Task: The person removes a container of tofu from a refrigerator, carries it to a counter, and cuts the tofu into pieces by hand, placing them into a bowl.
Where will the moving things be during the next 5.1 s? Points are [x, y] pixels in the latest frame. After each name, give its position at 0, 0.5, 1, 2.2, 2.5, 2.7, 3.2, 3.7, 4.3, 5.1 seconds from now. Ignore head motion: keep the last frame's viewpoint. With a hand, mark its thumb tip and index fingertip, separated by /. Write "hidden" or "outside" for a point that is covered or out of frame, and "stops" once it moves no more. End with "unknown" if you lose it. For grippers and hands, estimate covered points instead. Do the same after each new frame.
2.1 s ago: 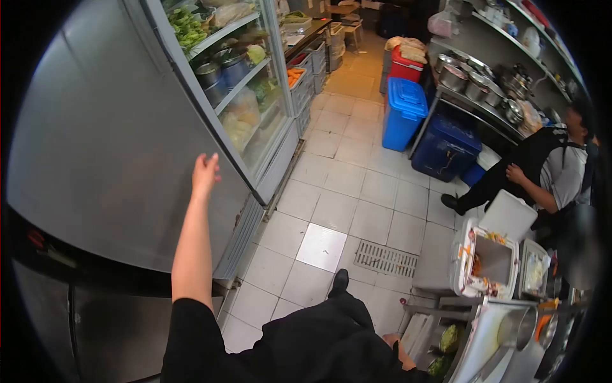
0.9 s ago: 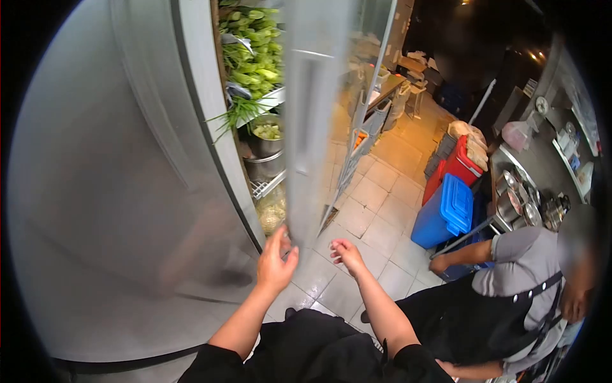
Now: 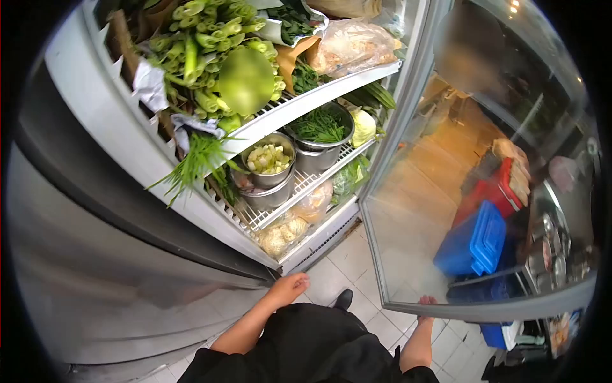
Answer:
glass refrigerator door: [473, 182] [455, 182] stops
clear plastic tofu container: hidden hidden hidden [349, 204] [353, 207] [356, 210] [362, 227] [378, 268] outside hidden
left hand: [308, 284]/[306, 278] [327, 262]/[324, 259] [295, 288]/[294, 292] [323, 278]/[322, 281] [334, 231]/[331, 235] [332, 217]/[325, 223] [336, 228]/[336, 228] [357, 257]/[358, 256] [386, 378]/[388, 376] outside
right hand: [436, 297]/[431, 294] [382, 278]/[382, 279] [355, 188]/[344, 189] [363, 205]/[360, 210] [363, 211]/[364, 210] [370, 220]/[371, 217] [386, 245]/[385, 243] [382, 308]/[385, 307] outside outside

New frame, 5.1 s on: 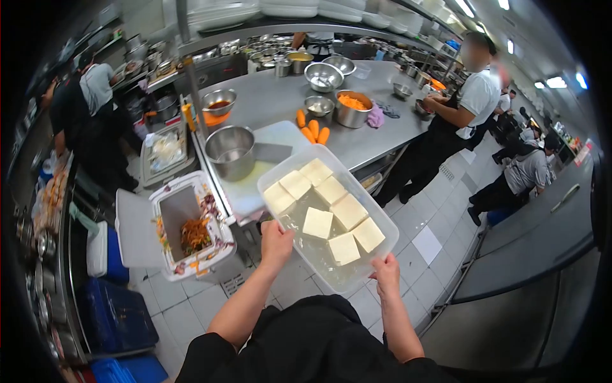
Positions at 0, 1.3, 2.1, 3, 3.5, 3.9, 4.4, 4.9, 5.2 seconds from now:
clear plastic tofu container: [326, 217] [363, 135] stops
left hand: [289, 230]/[282, 233] [319, 237]/[320, 244] [352, 358]/[361, 357] outside outside outside [264, 339]/[262, 338] [183, 173]/[185, 174] [185, 107]/[177, 104]
right hand: [373, 258]/[373, 250] [382, 187]/[379, 189] [314, 288]/[312, 288] outside [273, 349]/[271, 348] [313, 344]/[312, 341] [314, 293]/[312, 291] [337, 282]/[337, 283] [322, 266]/[324, 267]

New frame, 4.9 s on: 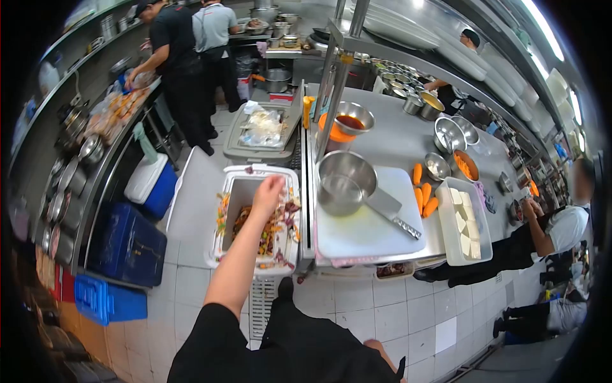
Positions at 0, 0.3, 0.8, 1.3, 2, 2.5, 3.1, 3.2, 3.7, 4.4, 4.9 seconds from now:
long knife with yellow handle: [307, 111] [306, 101] [304, 103] [264, 69] [446, 252] [481, 249] [490, 227] [489, 226] [485, 225] [492, 229] [485, 231]
deep steel bowl: [345, 181] [345, 181] [345, 181] [345, 181] [345, 181] [341, 180] [409, 170] stops
white tofu block: [460, 222] [460, 222] [460, 222] [460, 222] [460, 222] [460, 222] [460, 222] [460, 222] [459, 223] [470, 213] [473, 200]
left hand: [283, 177]/[283, 177] [311, 101]/[301, 92] [310, 94]/[310, 94] [243, 52]/[244, 46] [438, 306]/[454, 295] [367, 204]/[363, 199] [442, 195]/[438, 187] [469, 201]/[464, 192] [462, 222]/[451, 214] [474, 212]/[464, 203] [473, 190]/[473, 191]
right hand: [363, 342]/[362, 342] [361, 325]/[362, 325] [349, 338]/[347, 339] [356, 320]/[355, 324] [449, 268]/[432, 257] [474, 271]/[474, 263] [490, 245]/[488, 237] [490, 243]/[487, 236] [490, 246]/[486, 237] [494, 242]/[493, 239] [496, 245]/[493, 244]

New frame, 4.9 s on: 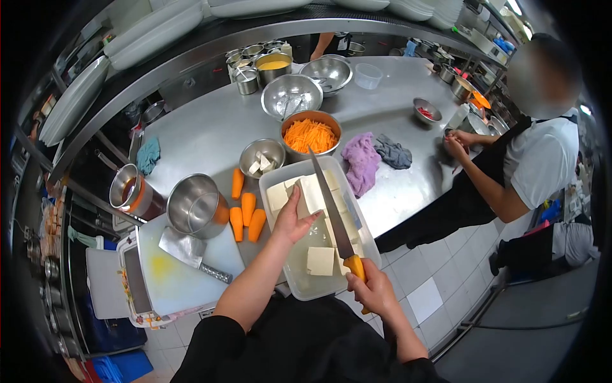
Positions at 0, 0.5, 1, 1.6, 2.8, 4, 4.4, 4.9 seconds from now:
long knife with yellow handle: [341, 239] [335, 237] [340, 242] [330, 238] [320, 207] [312, 203] [310, 203] [280, 210]
white tofu block: [301, 198] [301, 197] [313, 202] [329, 207] [291, 179] [293, 181] [293, 184] [242, 195]
left hand: [292, 185]/[304, 180] [293, 184]/[307, 178] [301, 196]/[319, 181] [319, 208]/[334, 186] [286, 171]/[289, 167] [288, 174]/[292, 169] [287, 178]/[292, 170] [232, 187]/[242, 179]
right hand: [350, 272]/[353, 265] [343, 272]/[347, 264] [341, 281]/[347, 269] [334, 276]/[340, 263] [325, 242]/[334, 229] [316, 243]/[325, 230] [314, 242]/[323, 231] [286, 248]/[292, 232]

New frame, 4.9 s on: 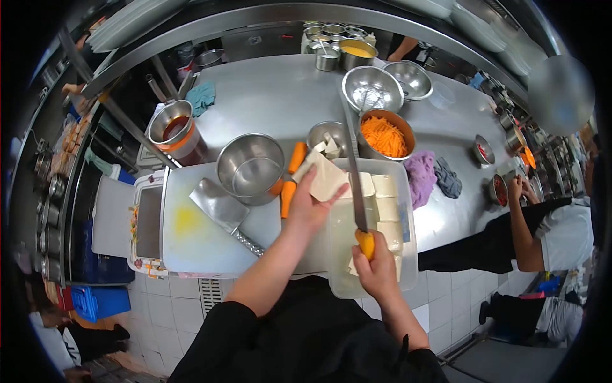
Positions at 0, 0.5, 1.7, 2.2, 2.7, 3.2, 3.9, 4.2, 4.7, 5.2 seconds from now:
long knife with yellow handle: [359, 206] [377, 214] [292, 207] [296, 204] [366, 214] [399, 217] [401, 220] [405, 224] stops
white tofu block: [321, 176] [252, 176] [256, 169] [253, 178] stops
white tofu block: [339, 185] [339, 185] [339, 185] [339, 185] [339, 185] [339, 185] [339, 185] [339, 185] [343, 192] [342, 202]
left hand: [310, 164]/[320, 158] [262, 170]/[256, 167] [252, 166]/[273, 155] [248, 161]/[266, 159] [262, 162]/[253, 156] [374, 183]/[369, 174] [377, 189]/[364, 171] [377, 191]/[363, 173] [364, 200]/[342, 183] [352, 205]/[340, 186]
right hand: [355, 246]/[363, 231] [369, 250]/[371, 241] [309, 247]/[318, 234] [314, 247]/[323, 236] [362, 247]/[363, 243] [389, 243]/[390, 242] [391, 244]/[392, 244] [394, 247]/[394, 245] stops

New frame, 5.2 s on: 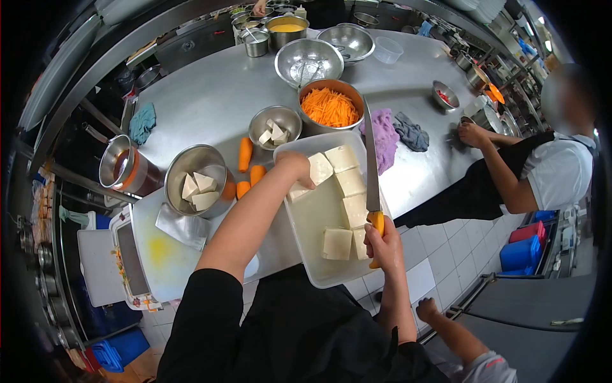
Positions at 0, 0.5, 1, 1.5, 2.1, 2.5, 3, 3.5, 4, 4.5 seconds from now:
long knife with yellow handle: [373, 193] [376, 196] [372, 195] [377, 198] [357, 216] [354, 215] [342, 217] [339, 216] [376, 224] [334, 194]
white tofu block: [298, 189] [299, 191] [310, 196] [324, 166] [334, 170] [332, 170] [345, 170] [340, 168] [313, 157] [314, 161]
left hand: [311, 188]/[294, 171] [311, 190]/[298, 165] [305, 207]/[309, 182] [314, 162]/[315, 147] [309, 154]/[331, 151] [314, 154]/[334, 149] [321, 151]/[341, 149] [319, 148]/[332, 145] [302, 144]/[309, 139] [306, 151]/[311, 145]
right hand: [368, 223]/[368, 221] [369, 225]/[370, 221] [367, 224]/[368, 221] [372, 230]/[371, 229] [361, 253]/[362, 252] [357, 252]/[361, 253] [348, 251]/[355, 252] [346, 248]/[351, 250] [379, 263]/[382, 256] [341, 236]/[350, 221]

